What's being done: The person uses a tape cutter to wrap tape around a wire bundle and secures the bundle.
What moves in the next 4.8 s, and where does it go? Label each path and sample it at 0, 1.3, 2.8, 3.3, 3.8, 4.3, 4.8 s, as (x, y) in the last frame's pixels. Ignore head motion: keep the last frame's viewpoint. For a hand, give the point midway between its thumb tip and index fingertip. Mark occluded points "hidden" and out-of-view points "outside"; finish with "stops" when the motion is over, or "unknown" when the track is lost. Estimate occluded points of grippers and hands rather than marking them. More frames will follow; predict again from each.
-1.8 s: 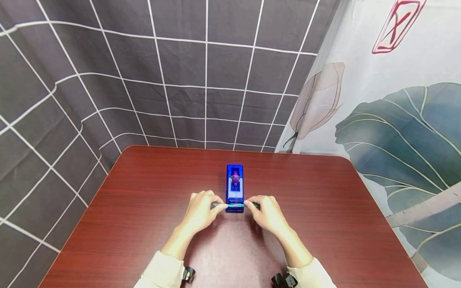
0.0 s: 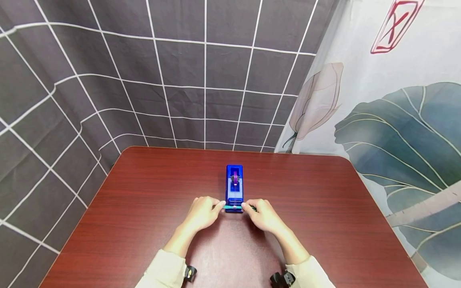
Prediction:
green wire bundle: (233, 207) (234, 204) (234, 220) stops
left hand: (225, 209) (227, 206) (227, 222) stops
right hand: (247, 211) (246, 206) (246, 223) (246, 218) (245, 220) stops

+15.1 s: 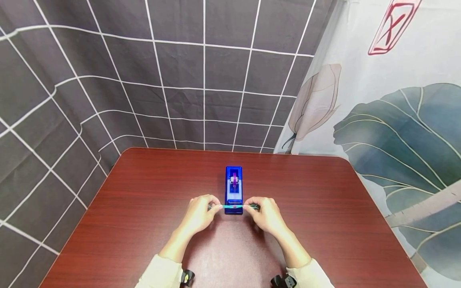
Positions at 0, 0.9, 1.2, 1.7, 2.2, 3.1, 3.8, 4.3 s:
green wire bundle: (233, 206) (233, 207) (233, 207) (232, 208) (232, 209) (233, 210) (234, 216) (233, 214)
left hand: (223, 207) (222, 207) (225, 208) (226, 209) (235, 198) (238, 197) (237, 198) (231, 200)
right hand: (247, 209) (246, 208) (245, 208) (239, 210) (239, 211) (241, 211) (243, 219) (241, 217)

